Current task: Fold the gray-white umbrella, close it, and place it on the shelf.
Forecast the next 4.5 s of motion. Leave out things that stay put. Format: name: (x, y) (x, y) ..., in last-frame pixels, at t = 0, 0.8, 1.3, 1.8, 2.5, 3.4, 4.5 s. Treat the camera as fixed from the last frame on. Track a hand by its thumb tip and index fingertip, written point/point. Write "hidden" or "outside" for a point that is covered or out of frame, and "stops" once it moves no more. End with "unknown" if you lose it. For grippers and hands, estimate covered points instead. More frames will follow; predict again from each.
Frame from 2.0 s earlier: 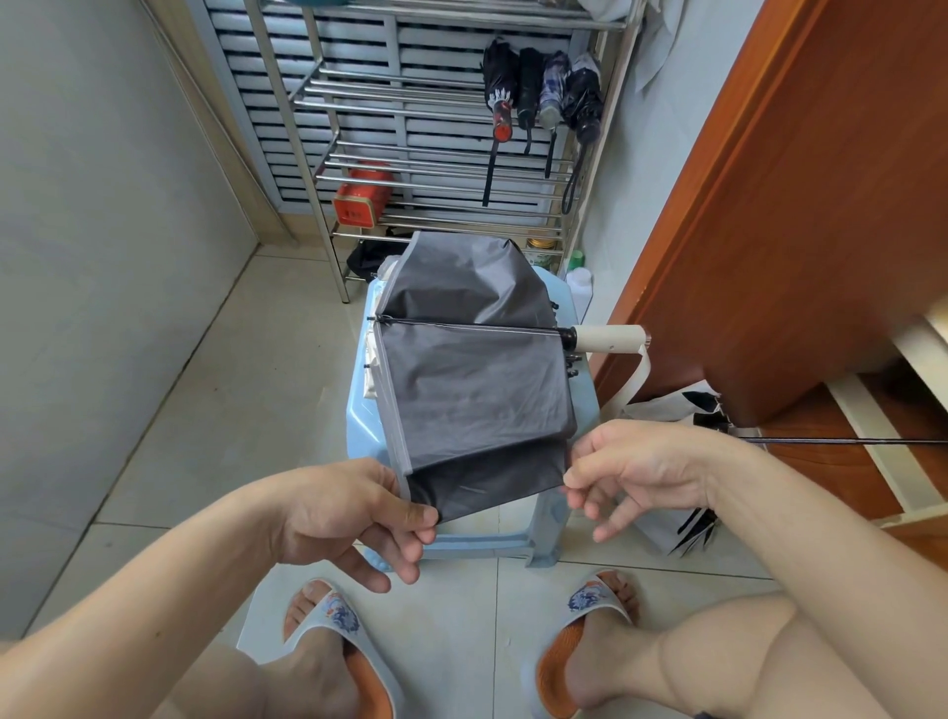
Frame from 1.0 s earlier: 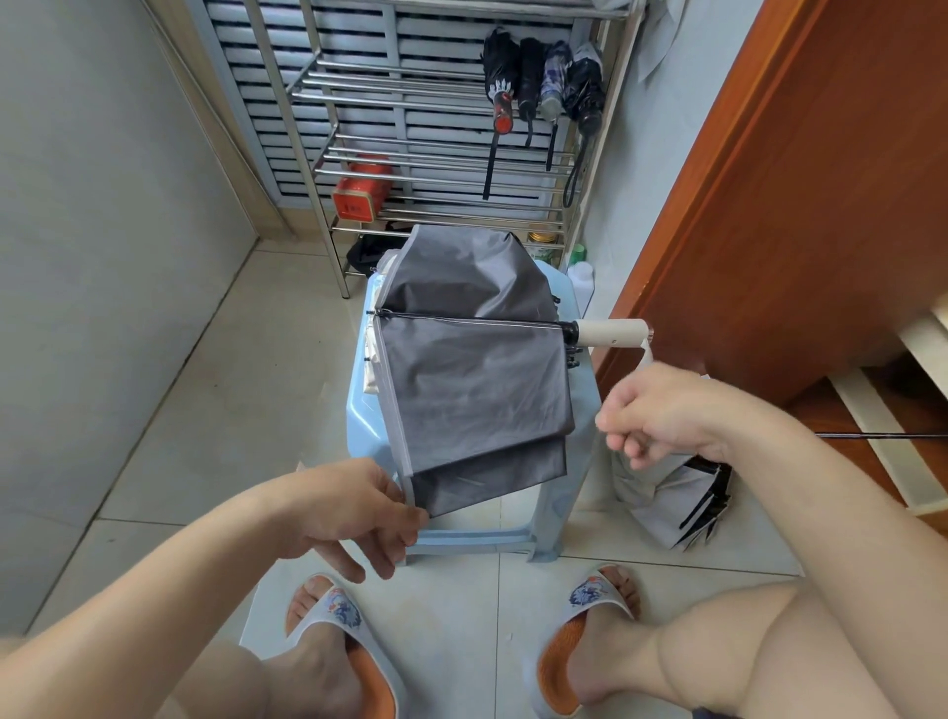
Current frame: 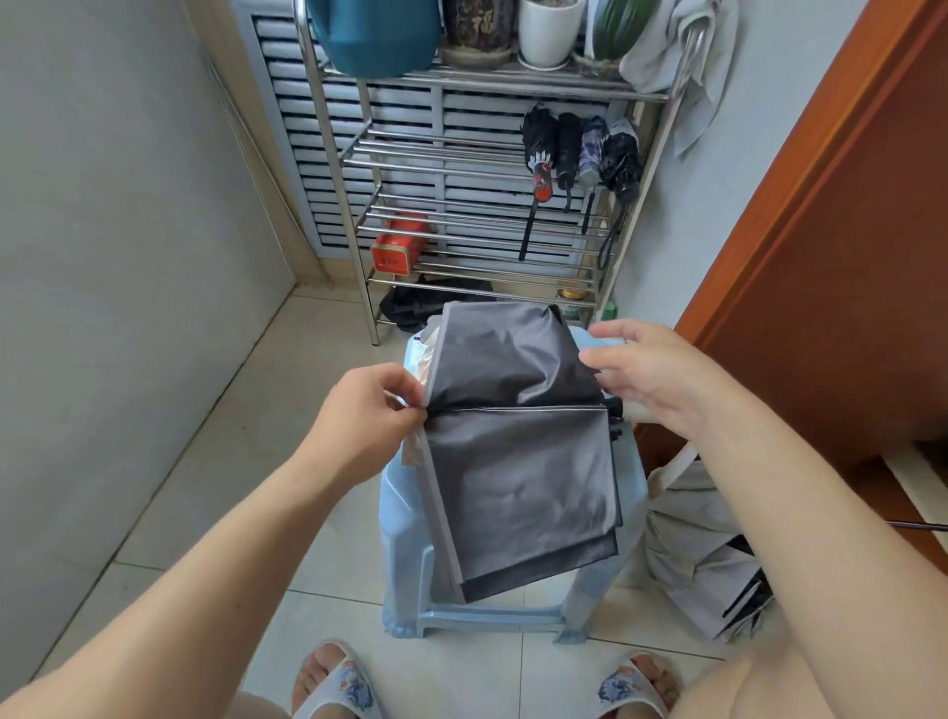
left hand: (414, 413)/(419, 411) (445, 369)/(428, 286) (428, 367)/(441, 319) (452, 382)/(486, 348) (425, 368)/(454, 346) (443, 369)/(472, 342) (484, 411)/(483, 411)
right hand: (576, 357)/(582, 333) (601, 376)/(599, 334) (621, 367)/(622, 331) (601, 383)/(597, 357) (600, 372)/(607, 307) (626, 340)/(606, 355) (630, 403)/(635, 407)

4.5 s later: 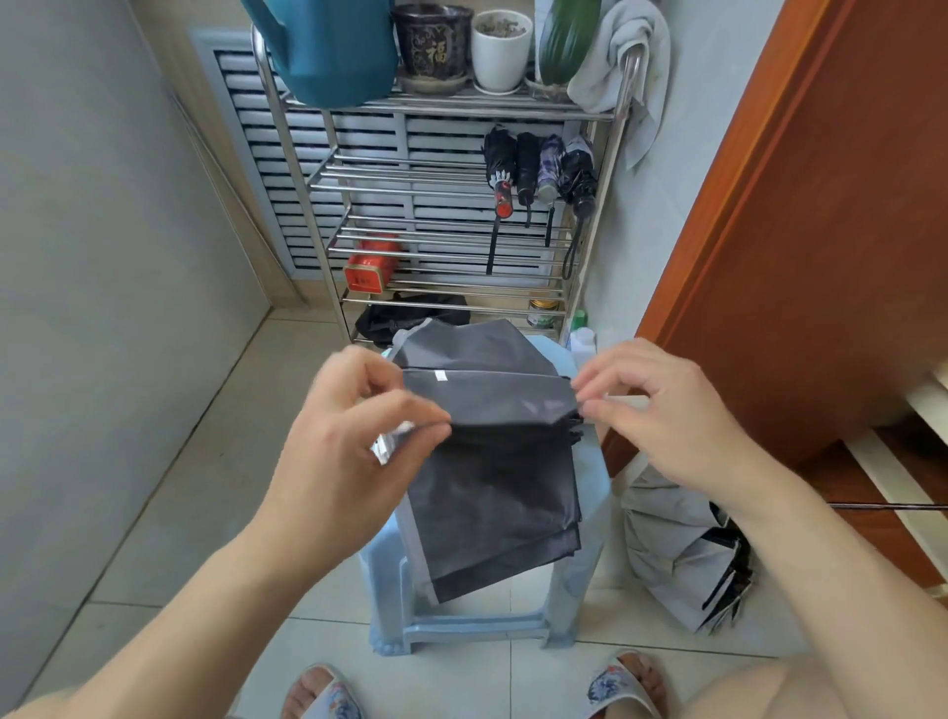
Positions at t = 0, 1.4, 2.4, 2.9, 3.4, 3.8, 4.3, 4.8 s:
left hand: (439, 421)/(439, 421) (383, 409)/(380, 407) (396, 412)/(390, 418) (378, 409)/(391, 400) (380, 404)/(382, 408) (385, 462)/(393, 467) (386, 466)/(397, 470) (358, 394)/(363, 389)
right hand: (581, 406)/(585, 409) (543, 382)/(533, 372) (545, 387)/(537, 371) (553, 384)/(538, 374) (600, 429)/(586, 414) (617, 419)/(578, 384) (530, 353)/(534, 342) (549, 409)/(561, 399)

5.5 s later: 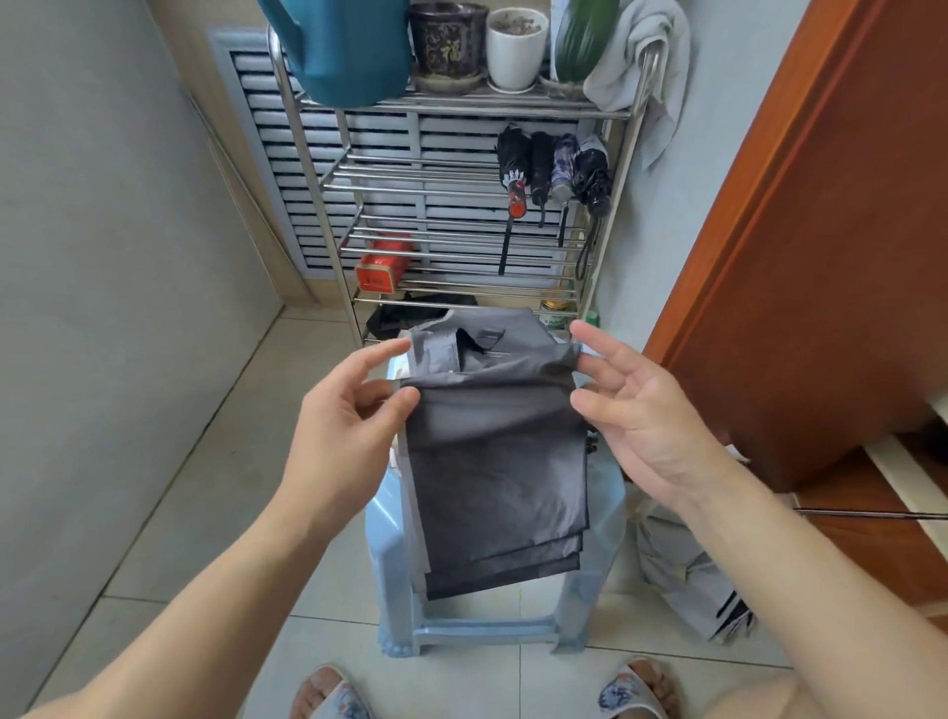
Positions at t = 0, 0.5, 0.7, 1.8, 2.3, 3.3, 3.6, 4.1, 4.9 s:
left hand: (408, 388)/(410, 339) (415, 386)/(420, 343) (419, 387)/(424, 347) (424, 538)/(432, 538) (364, 410)/(378, 403) (380, 445)/(371, 437) (378, 441)/(380, 433) (377, 412)/(392, 403) (401, 380)/(408, 364)
right hand: (571, 402)/(568, 332) (578, 383)/(588, 324) (572, 385)/(574, 342) (491, 527)/(470, 537) (593, 381)/(581, 369) (622, 434)/(606, 408) (626, 416)/(589, 375) (544, 371)/(546, 348) (544, 355)/(551, 317)

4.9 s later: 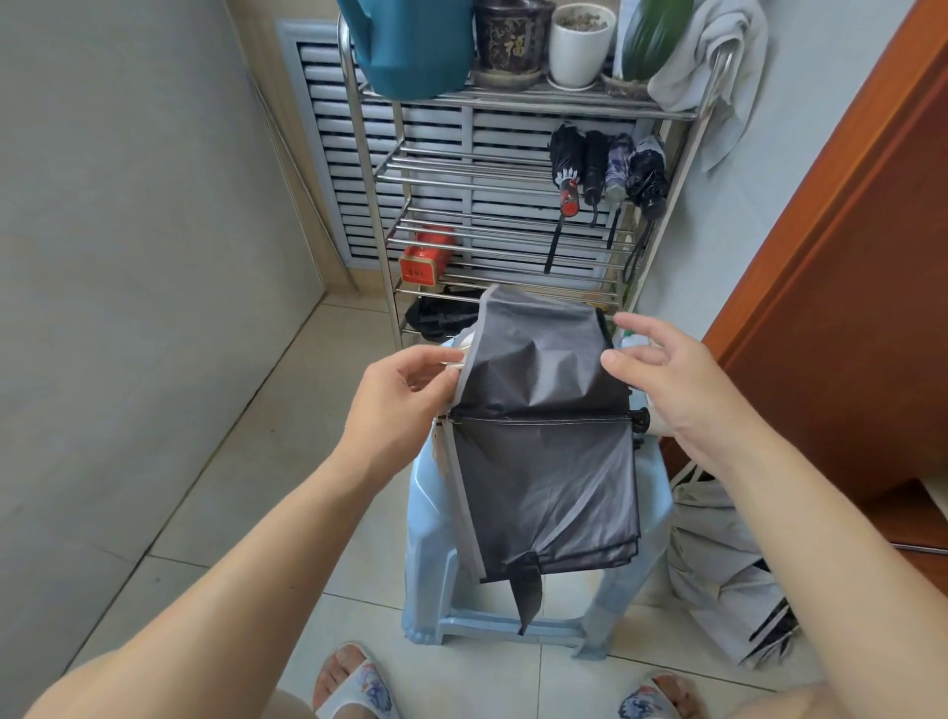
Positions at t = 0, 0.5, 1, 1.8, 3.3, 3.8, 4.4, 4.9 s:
gray-white folding umbrella: (539, 430) (546, 432) (561, 433) (543, 432) (557, 438) (558, 441) (541, 437) (539, 432)
left hand: (456, 369)/(464, 355) (459, 349)/(468, 354) (498, 386)/(514, 358) (483, 540)/(494, 544) (483, 457)/(490, 459) (481, 461)/(489, 461) (440, 502)/(449, 505) (448, 406)/(435, 425)
right hand: (601, 354)/(609, 317) (643, 333)/(640, 308) (631, 381)/(630, 337) (602, 528)/(616, 540) (620, 456)/(640, 453) (639, 439)/(638, 423) (594, 547)/(617, 546) (642, 378)/(649, 415)

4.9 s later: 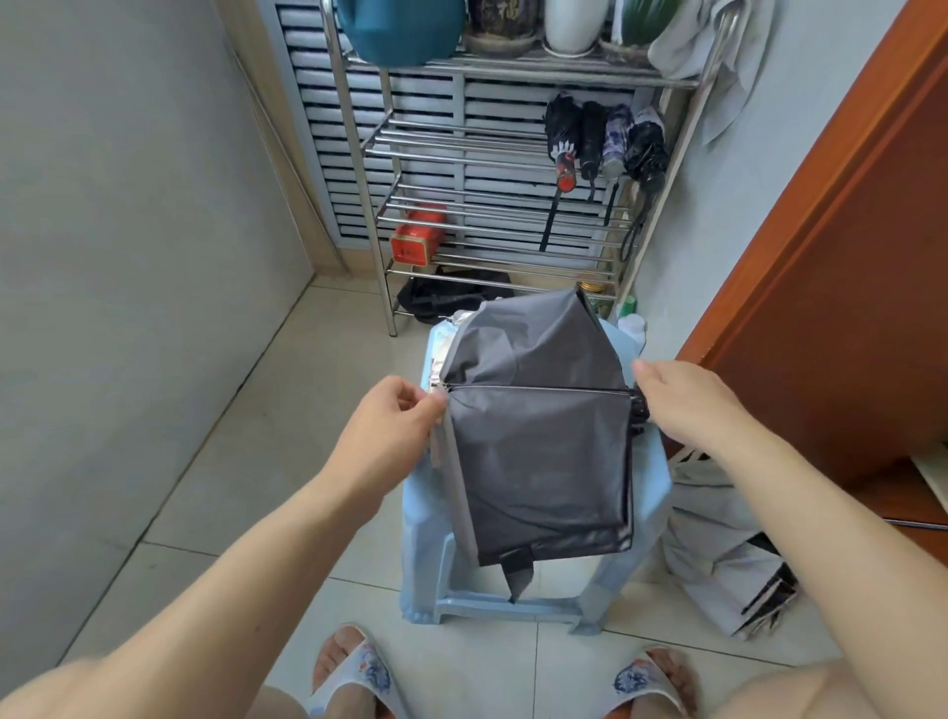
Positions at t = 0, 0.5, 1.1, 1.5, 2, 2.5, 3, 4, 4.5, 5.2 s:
left hand: (443, 389)/(429, 409) (431, 420)/(419, 430) (402, 381)/(415, 370) (437, 331)/(442, 326) (445, 368)/(435, 349) (429, 349)/(433, 333) (433, 363)/(439, 338) (450, 342)/(452, 335) (439, 346)/(445, 347) (513, 345)/(516, 291)
right hand: (642, 359)/(647, 396) (659, 417)/(659, 411) (642, 382)/(617, 324) (614, 355)/(611, 317) (617, 370)/(622, 324) (593, 353)/(614, 290) (590, 343)/(612, 286) (630, 329)/(631, 288) (624, 326)/(619, 296) (620, 335)/(630, 296)

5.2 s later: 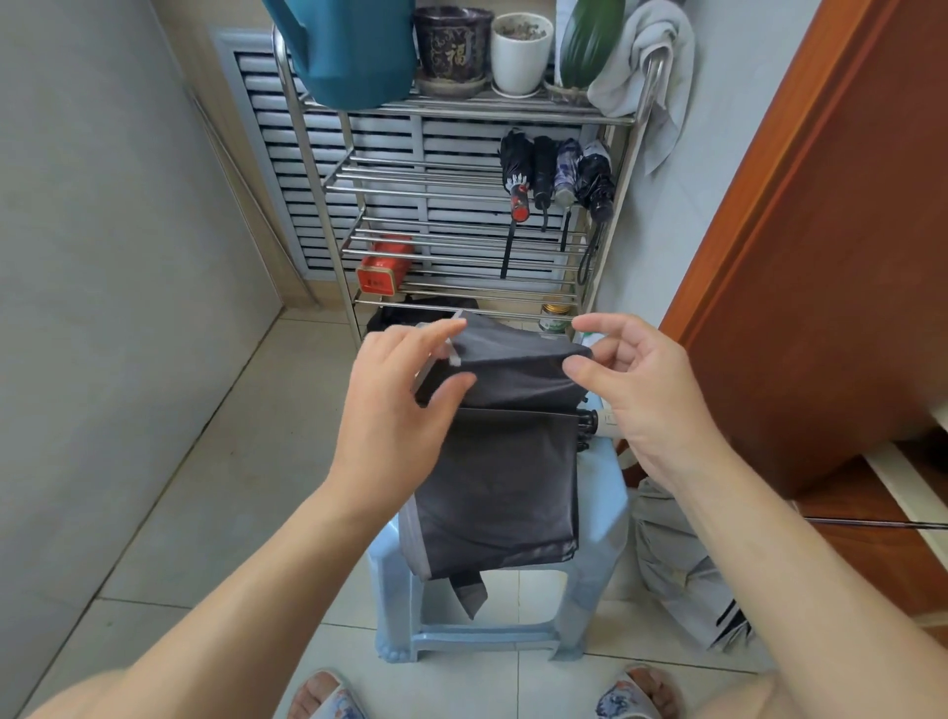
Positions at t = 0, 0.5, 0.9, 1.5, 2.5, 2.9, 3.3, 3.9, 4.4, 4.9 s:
gray-white folding umbrella: (493, 437) (493, 437) (494, 439) (490, 441) (494, 461) (492, 461) (495, 458) (501, 451) stops
left hand: (461, 375)/(460, 324) (444, 358)/(452, 352) (452, 415)/(464, 411) (433, 548)/(449, 546) (391, 456)/(399, 421) (391, 462)/(395, 419) (398, 462)/(386, 434) (453, 372)/(419, 300) (425, 394)/(431, 332) (427, 384)/(432, 331)
right hand: (564, 360)/(571, 323) (598, 376)/(586, 329) (558, 420)/(554, 403) (593, 411)/(582, 392) (584, 392)/(560, 369) (559, 366)/(572, 390) (531, 387)/(541, 370) (591, 381)/(590, 358) (601, 386)/(608, 344) (598, 362)/(603, 327)

